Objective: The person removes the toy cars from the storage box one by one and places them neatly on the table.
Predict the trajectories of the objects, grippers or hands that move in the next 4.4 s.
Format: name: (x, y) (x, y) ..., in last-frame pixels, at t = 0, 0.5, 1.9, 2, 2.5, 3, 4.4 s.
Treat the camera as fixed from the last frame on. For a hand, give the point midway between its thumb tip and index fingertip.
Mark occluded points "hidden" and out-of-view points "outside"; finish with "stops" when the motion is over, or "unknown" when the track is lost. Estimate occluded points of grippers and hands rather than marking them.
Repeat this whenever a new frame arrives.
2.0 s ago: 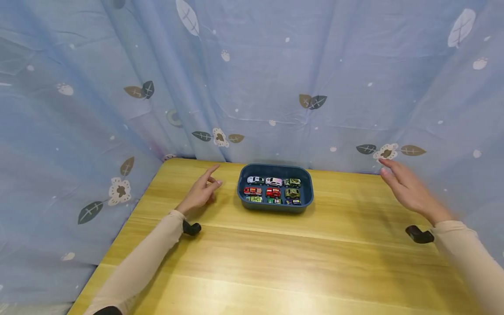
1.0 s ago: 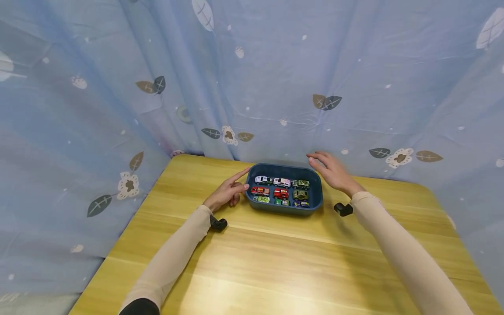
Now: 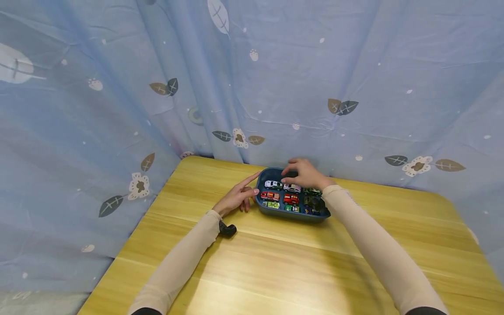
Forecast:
white and black toy police car: (273, 185) (273, 184) (294, 167) (301, 165) (330, 169) (348, 184) (352, 198)
right hand: (281, 179) (273, 182) (292, 169) (300, 167) (328, 172) (346, 187) (350, 199)

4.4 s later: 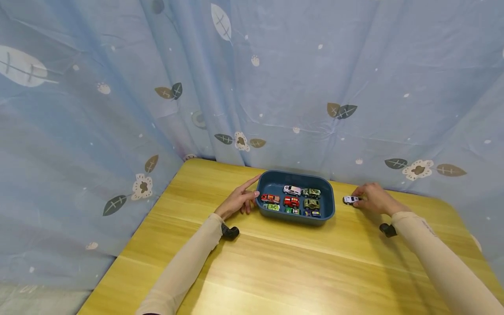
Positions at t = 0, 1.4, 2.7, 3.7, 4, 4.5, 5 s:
red and orange toy race car: (270, 199) (270, 199) (268, 198) (270, 189) (277, 182) (311, 180) (348, 187)
right hand: (350, 202) (302, 184) (269, 198) (269, 190) (277, 182) (310, 179) (349, 187)

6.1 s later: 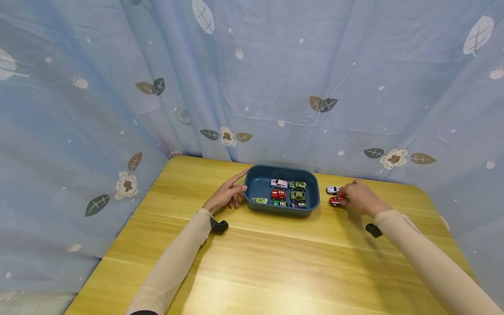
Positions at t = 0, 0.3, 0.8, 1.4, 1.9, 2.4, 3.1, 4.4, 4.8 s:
lime green and silver toy car: (259, 200) (259, 200) (259, 200) (259, 200) (259, 200) (259, 200) (261, 200) (286, 179) (305, 174)
right hand: (340, 202) (337, 201) (336, 203) (316, 181) (273, 179) (259, 193) (256, 200) (282, 182) (304, 177)

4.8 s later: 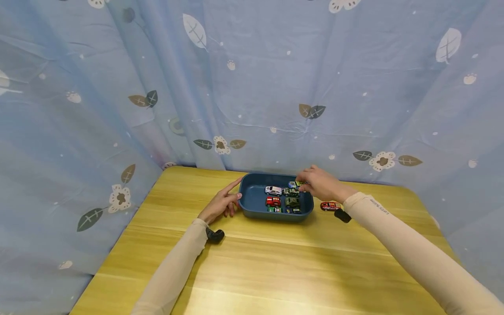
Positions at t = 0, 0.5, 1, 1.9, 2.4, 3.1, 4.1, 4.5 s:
lime green and silver toy car: (297, 185) (324, 196) (334, 212) (333, 217) stops
right hand: (295, 187) (324, 198) (334, 213) (333, 217) (332, 217) (323, 195) (281, 185) (275, 189)

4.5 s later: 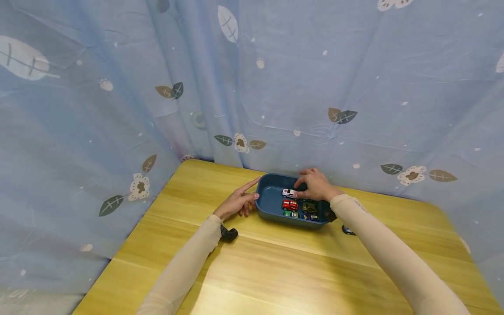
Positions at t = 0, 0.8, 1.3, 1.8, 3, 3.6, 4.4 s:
white and pink toy car: (290, 193) (289, 193) (297, 188) (326, 183) (378, 205) stops
right hand: (292, 192) (288, 194) (296, 187) (324, 183) (377, 205) (374, 206) (374, 195)

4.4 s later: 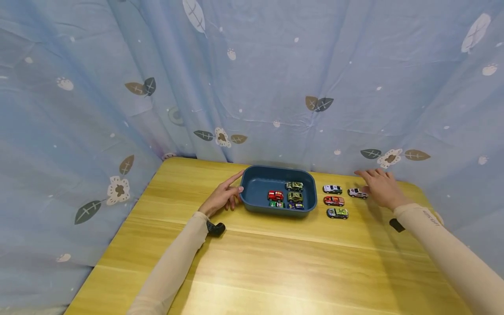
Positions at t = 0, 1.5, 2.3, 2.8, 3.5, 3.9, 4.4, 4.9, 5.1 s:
bright red toy car: (276, 195) (275, 195) (276, 196) (277, 187) (307, 177) (339, 178) (360, 193) (361, 202) (360, 203)
right hand: (355, 181) (277, 192) (275, 198) (275, 189) (306, 179) (339, 181) (359, 193) (361, 201) (361, 201)

